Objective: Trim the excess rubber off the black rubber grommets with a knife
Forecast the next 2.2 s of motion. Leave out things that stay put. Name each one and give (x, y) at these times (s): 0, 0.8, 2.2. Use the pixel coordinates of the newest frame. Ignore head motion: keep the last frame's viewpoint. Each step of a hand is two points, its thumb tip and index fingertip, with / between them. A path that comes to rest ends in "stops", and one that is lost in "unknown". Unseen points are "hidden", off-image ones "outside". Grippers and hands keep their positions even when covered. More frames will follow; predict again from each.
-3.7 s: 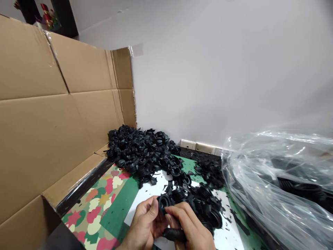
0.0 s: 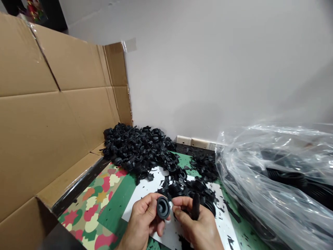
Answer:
left hand: (161, 195)/(167, 203) (158, 196)/(164, 198) (160, 198)/(163, 196)
right hand: (174, 206)/(173, 204) (174, 207)/(176, 214) (173, 204)/(173, 214)

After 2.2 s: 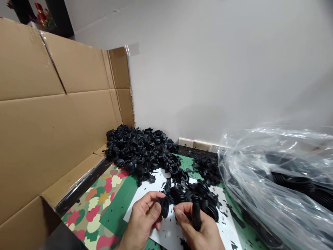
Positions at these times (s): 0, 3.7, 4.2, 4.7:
black-handled trimming knife: (196, 214) (210, 203) (193, 208) (178, 212)
black ribbed rubber grommet: (163, 206) (164, 217) (161, 216) (165, 215)
left hand: (162, 200)/(164, 198) (165, 219)/(165, 214) (163, 220)/(164, 212) (167, 222)/(167, 213)
right hand: (175, 206)/(175, 216) (200, 200)/(196, 207) unknown

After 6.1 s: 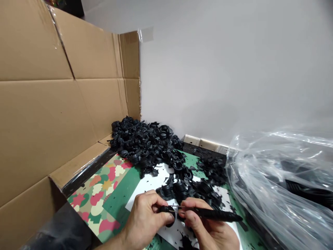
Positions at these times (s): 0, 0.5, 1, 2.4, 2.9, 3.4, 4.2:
black-handled trimming knife: (208, 213) (205, 213) (224, 208) (187, 201) (199, 207) (214, 215) (240, 221)
black ribbed rubber grommet: (166, 213) (168, 215) (166, 210) (165, 204) (161, 203) (163, 205) (165, 213)
left hand: (170, 216)/(170, 212) (171, 219)/(171, 215) (172, 204)/(167, 204) (167, 206)/(168, 201) (163, 204)/(166, 203) (167, 205)/(170, 205) (169, 217)/(172, 216)
right hand: (187, 208)/(185, 206) (185, 208)/(184, 208) (205, 200)/(199, 204) (175, 202)/(171, 213) unknown

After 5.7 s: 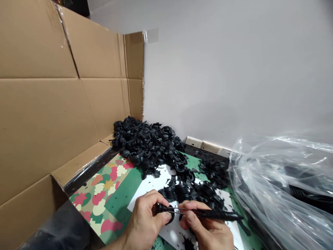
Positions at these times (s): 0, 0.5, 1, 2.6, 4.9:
black-handled trimming knife: hidden (203, 211) hidden (203, 203) hidden
black ribbed rubber grommet: (165, 212) (167, 214) (173, 233) (160, 210) hidden
left hand: (167, 215)/(169, 211) (168, 219)/(173, 215) (176, 236)/(178, 231) (162, 213)/(165, 210) (166, 187)/(171, 185)

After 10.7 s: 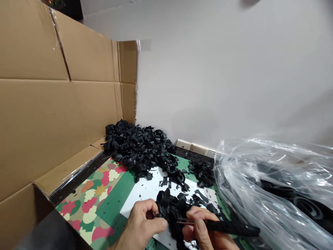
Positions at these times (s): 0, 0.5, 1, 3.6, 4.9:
black-handled trimming knife: hidden hidden (216, 225) hidden (176, 197)
black domed rubber grommet: hidden (170, 210) (160, 223) (149, 206) (147, 200)
left hand: (163, 221)/(154, 222) (164, 223)/(158, 216) (160, 198)/(162, 211) (154, 201)/(151, 210) (145, 192)/(150, 198)

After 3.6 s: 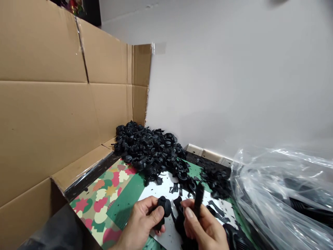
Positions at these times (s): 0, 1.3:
black domed rubber grommet: (162, 211) (161, 204)
left hand: (168, 206)/(164, 215) (159, 196)/(163, 202)

